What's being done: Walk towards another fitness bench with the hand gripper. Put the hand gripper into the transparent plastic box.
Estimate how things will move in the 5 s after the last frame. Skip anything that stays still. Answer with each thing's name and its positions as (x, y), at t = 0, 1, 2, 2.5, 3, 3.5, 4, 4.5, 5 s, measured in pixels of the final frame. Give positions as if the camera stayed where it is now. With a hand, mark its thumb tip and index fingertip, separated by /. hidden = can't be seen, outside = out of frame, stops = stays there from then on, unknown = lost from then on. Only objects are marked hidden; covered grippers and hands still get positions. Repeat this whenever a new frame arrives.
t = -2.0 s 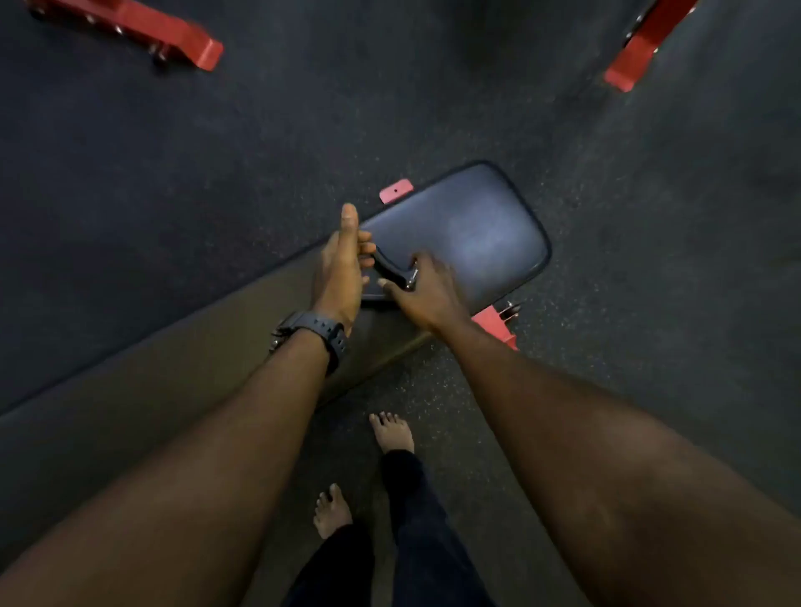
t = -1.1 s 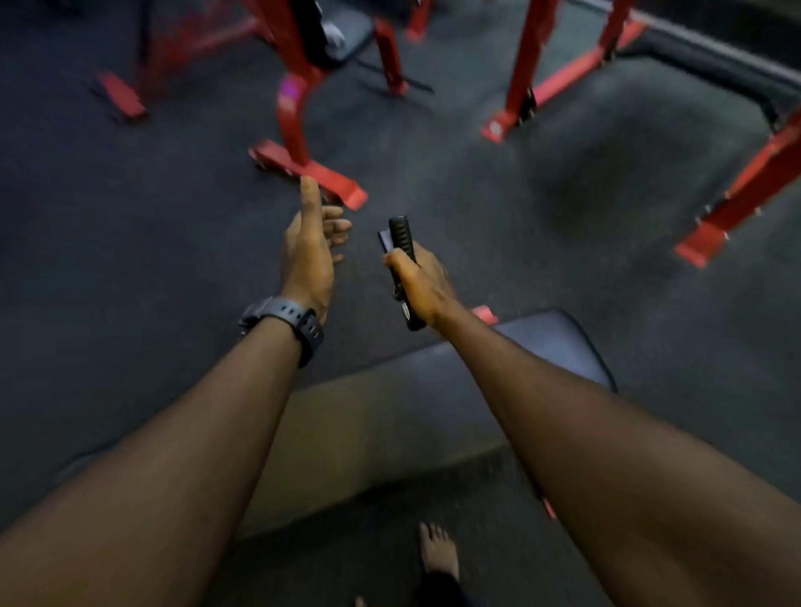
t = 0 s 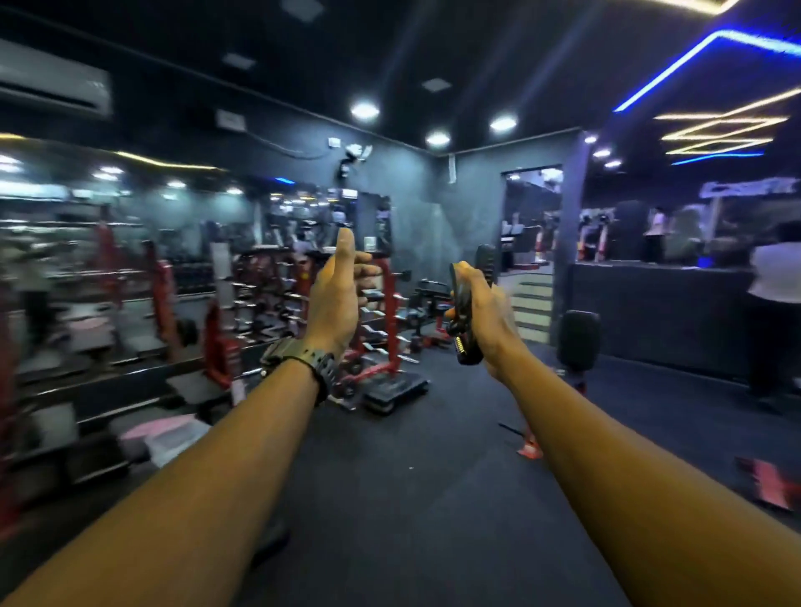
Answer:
black hand gripper: (471, 307) (200, 335) (211, 302) (213, 321) (192, 382) (196, 436) (201, 442) (203, 428) (203, 428)
left hand: (347, 234)/(376, 265) (98, 300)/(128, 317) (173, 277)/(185, 287) (182, 304)/(188, 313) (163, 352)/(165, 362) (164, 393)/(161, 408) (161, 407)/(160, 420) (151, 345)/(150, 355) (202, 268)/(203, 275)
right hand: (459, 264)/(449, 296) (182, 308)/(182, 327) (202, 289)/(200, 297) (196, 318)/(191, 326) (180, 393)/(167, 395) (193, 452)/(168, 446) (193, 459)/(169, 458) (140, 355)/(144, 365) (221, 267)/(211, 276)

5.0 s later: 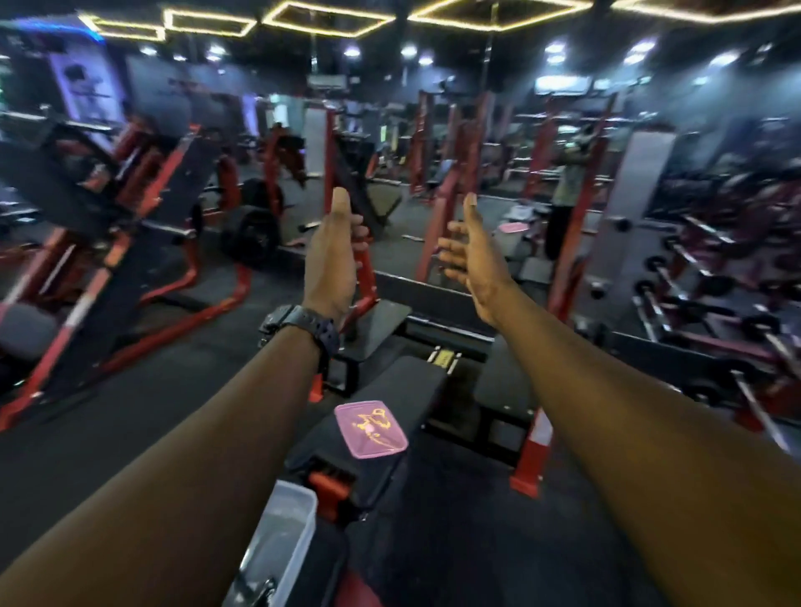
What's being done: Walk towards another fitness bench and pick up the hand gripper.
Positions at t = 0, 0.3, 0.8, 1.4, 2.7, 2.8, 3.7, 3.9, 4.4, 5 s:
left hand: (333, 195)/(365, 223) (527, 159)/(547, 206) outside unknown
right hand: (465, 202)/(440, 227) (735, 205)/(663, 234) outside unknown

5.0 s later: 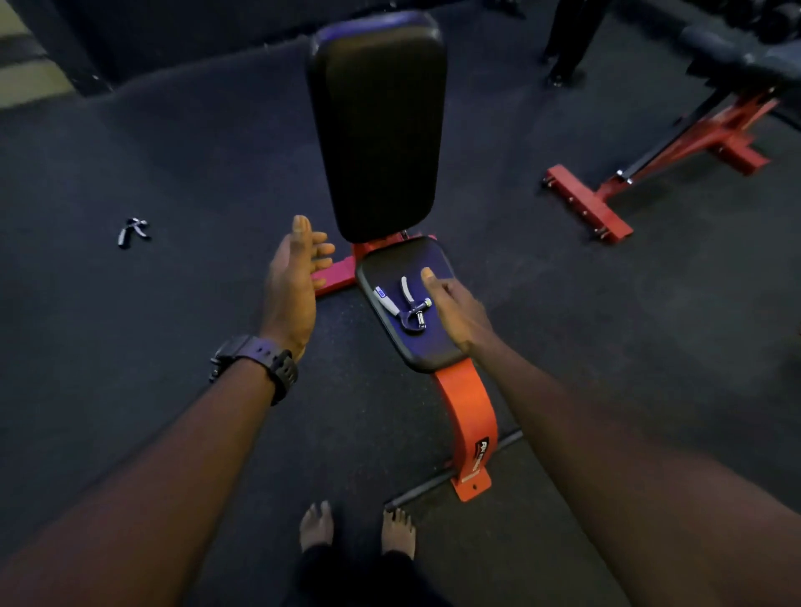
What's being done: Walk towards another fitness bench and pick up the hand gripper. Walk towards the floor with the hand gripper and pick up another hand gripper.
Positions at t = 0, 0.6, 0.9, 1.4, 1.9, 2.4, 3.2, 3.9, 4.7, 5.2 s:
white and black hand gripper with counter: (405, 308) (393, 297) (387, 270) outside hidden hidden outside outside (6, 50) (90, 146)
left hand: (298, 219)/(329, 236) (326, 258)/(345, 266) (308, 221)/(328, 231) outside unknown
right hand: (424, 270)/(422, 296) (375, 308)/(399, 283) (379, 268)/(397, 253) outside unknown

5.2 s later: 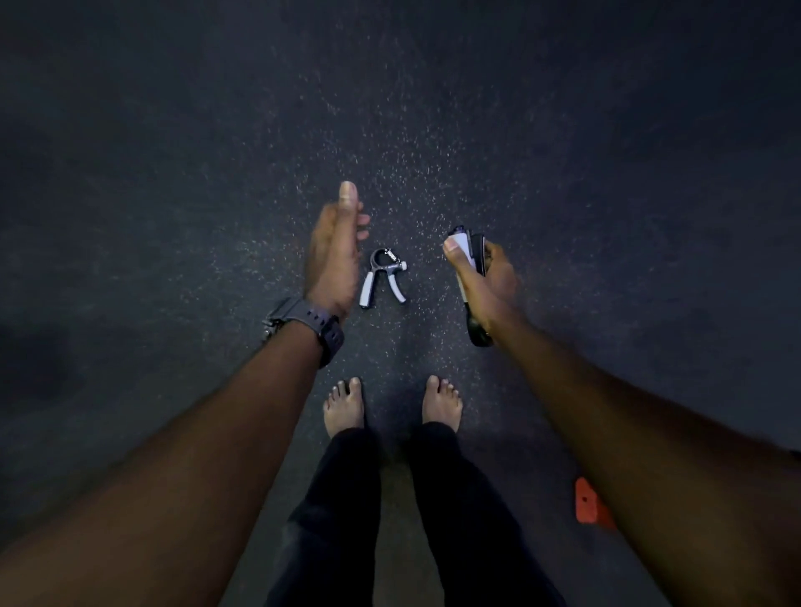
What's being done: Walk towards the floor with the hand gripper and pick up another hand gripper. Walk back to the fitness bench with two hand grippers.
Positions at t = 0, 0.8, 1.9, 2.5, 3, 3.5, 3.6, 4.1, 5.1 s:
white and black hand gripper with counter: (469, 283) (429, 284) hidden hidden hidden hidden hidden hidden hidden
left hand: (347, 184)/(371, 212) (402, 298)/(366, 278) unknown
right hand: (448, 242)/(466, 245) (413, 259)/(433, 264) unknown

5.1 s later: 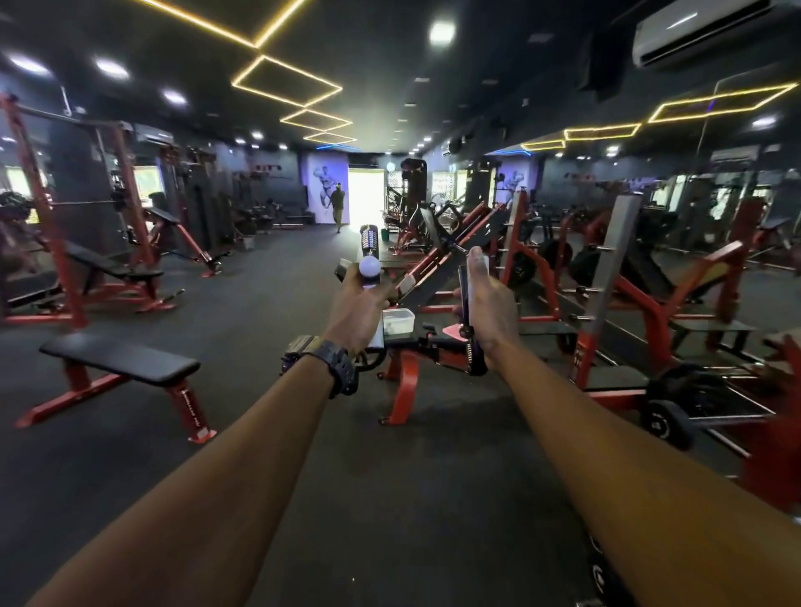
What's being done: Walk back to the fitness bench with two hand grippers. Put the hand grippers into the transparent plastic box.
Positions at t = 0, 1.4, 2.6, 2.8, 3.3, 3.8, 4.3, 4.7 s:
white and black hand gripper with counter: (471, 315) (407, 245) (397, 280) (399, 300) (397, 320) (403, 323) stops
gray hand gripper with white knob: (370, 278) (386, 230) (386, 267) (388, 284) (386, 305) (392, 308) stops
left hand: (396, 281)/(392, 274) (391, 239)/(390, 237) (389, 279)/(387, 280) (390, 295)/(388, 295) (391, 313)/(385, 317) (397, 316)/(386, 318) (392, 275)/(391, 279) (417, 219)/(420, 226)
right hand: (471, 251)/(453, 298) (407, 226)/(403, 238) (392, 273)/(395, 280) (390, 294)/(399, 298) (390, 321)/(401, 320) (399, 309)/(399, 309) (405, 279)/(405, 284) (437, 221)/(435, 229)

